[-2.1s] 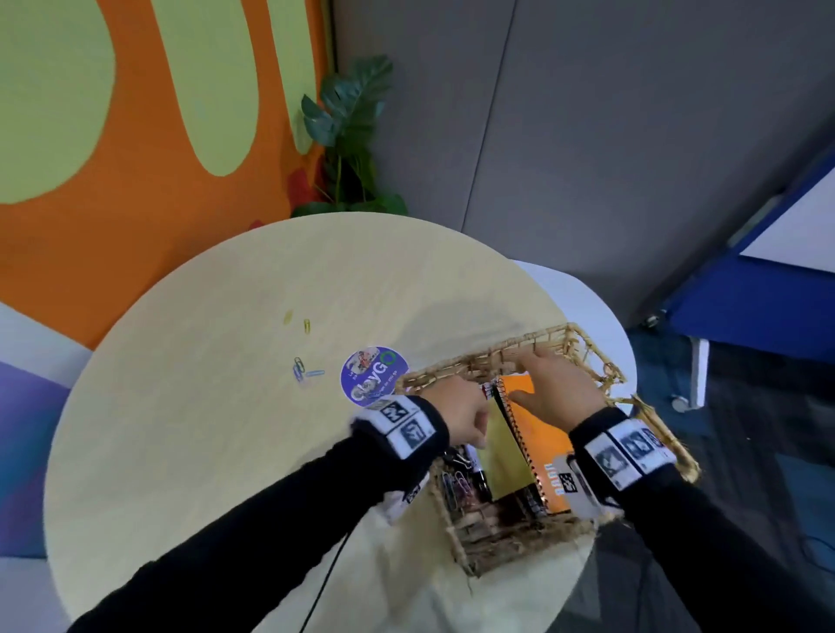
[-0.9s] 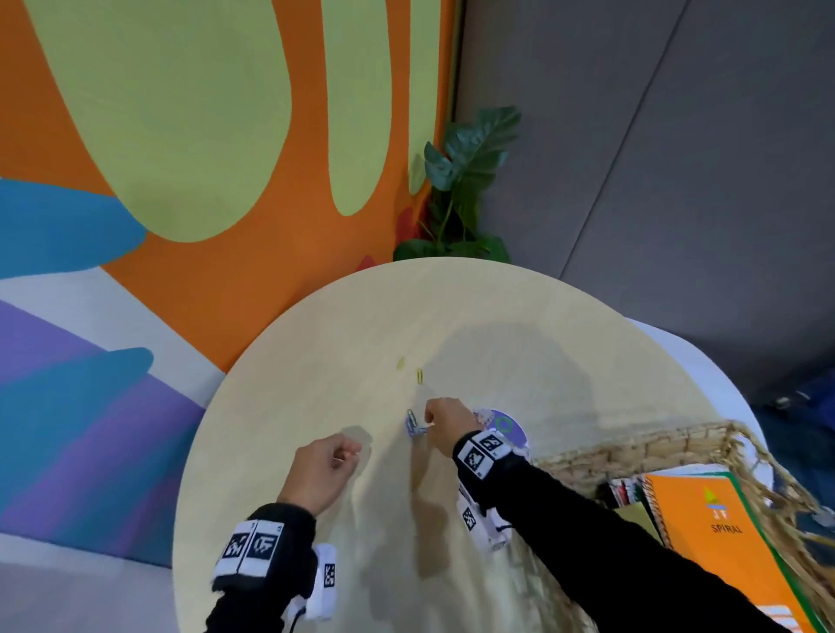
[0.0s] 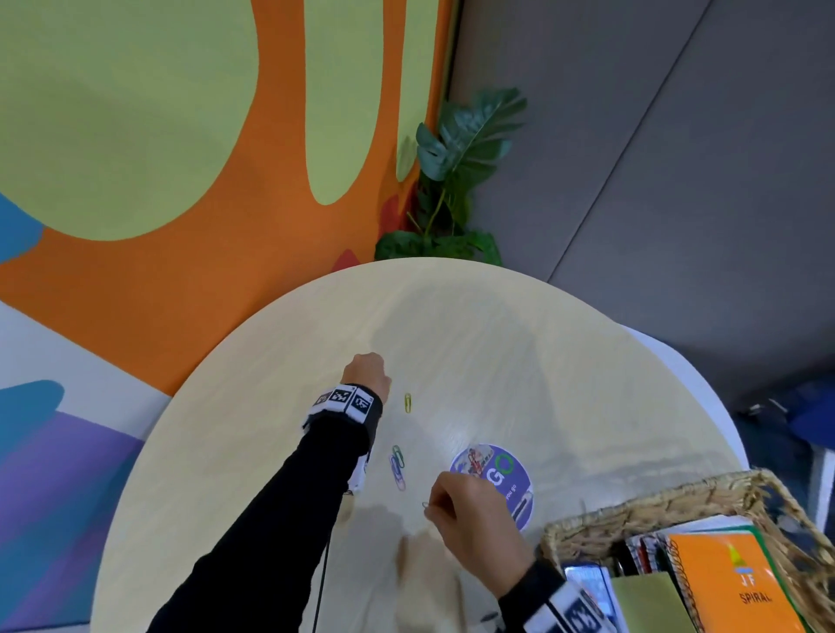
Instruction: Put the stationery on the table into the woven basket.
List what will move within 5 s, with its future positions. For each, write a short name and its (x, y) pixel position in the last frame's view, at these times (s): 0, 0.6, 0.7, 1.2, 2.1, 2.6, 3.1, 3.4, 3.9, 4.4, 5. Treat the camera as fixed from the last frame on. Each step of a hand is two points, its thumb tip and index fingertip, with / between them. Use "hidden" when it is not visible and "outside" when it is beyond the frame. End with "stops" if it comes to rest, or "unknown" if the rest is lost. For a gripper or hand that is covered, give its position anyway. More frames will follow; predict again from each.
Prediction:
light blue paper clip: (427, 505) (644, 583) hidden hidden hidden hidden hidden hidden hidden hidden hidden
left hand: (384, 380)/(375, 387) (383, 373)/(374, 383) (397, 377)/(388, 383) outside outside (412, 472)/(413, 481) (406, 463)/(394, 473) (391, 470)/(389, 485) (376, 499)/(372, 513) (447, 493)/(443, 500) outside
right hand: (425, 504)/(432, 508) (651, 600)/(655, 599) outside outside outside outside (455, 456)/(452, 466) (410, 400)/(423, 413) (413, 399)/(419, 393) outside outside

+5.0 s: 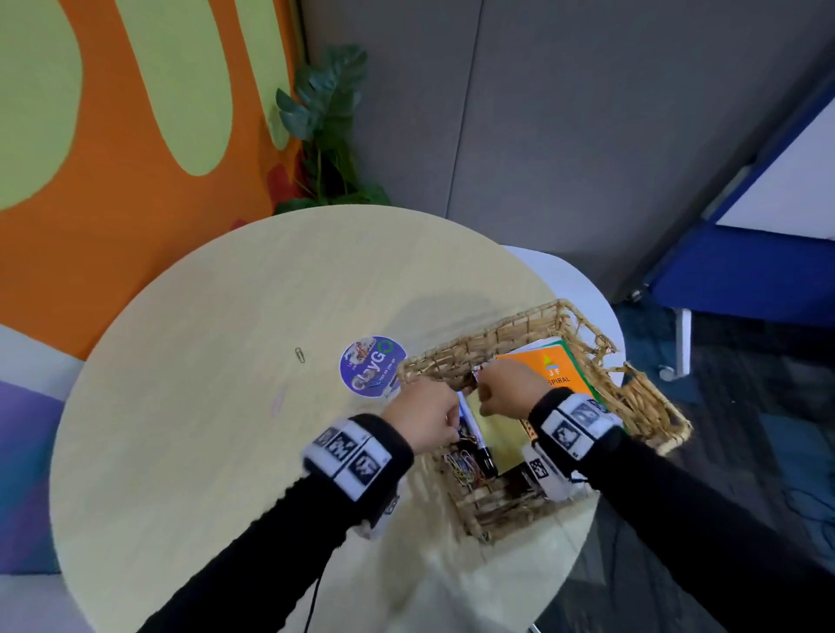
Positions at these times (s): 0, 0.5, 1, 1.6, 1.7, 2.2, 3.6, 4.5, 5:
right hand: (481, 410)/(493, 409) (574, 461)/(577, 465) (540, 441)/(541, 449) (311, 350)/(307, 357) (303, 346)/(303, 352) (300, 351)/(308, 354) (524, 400)/(526, 399) (447, 307)/(440, 314) unknown

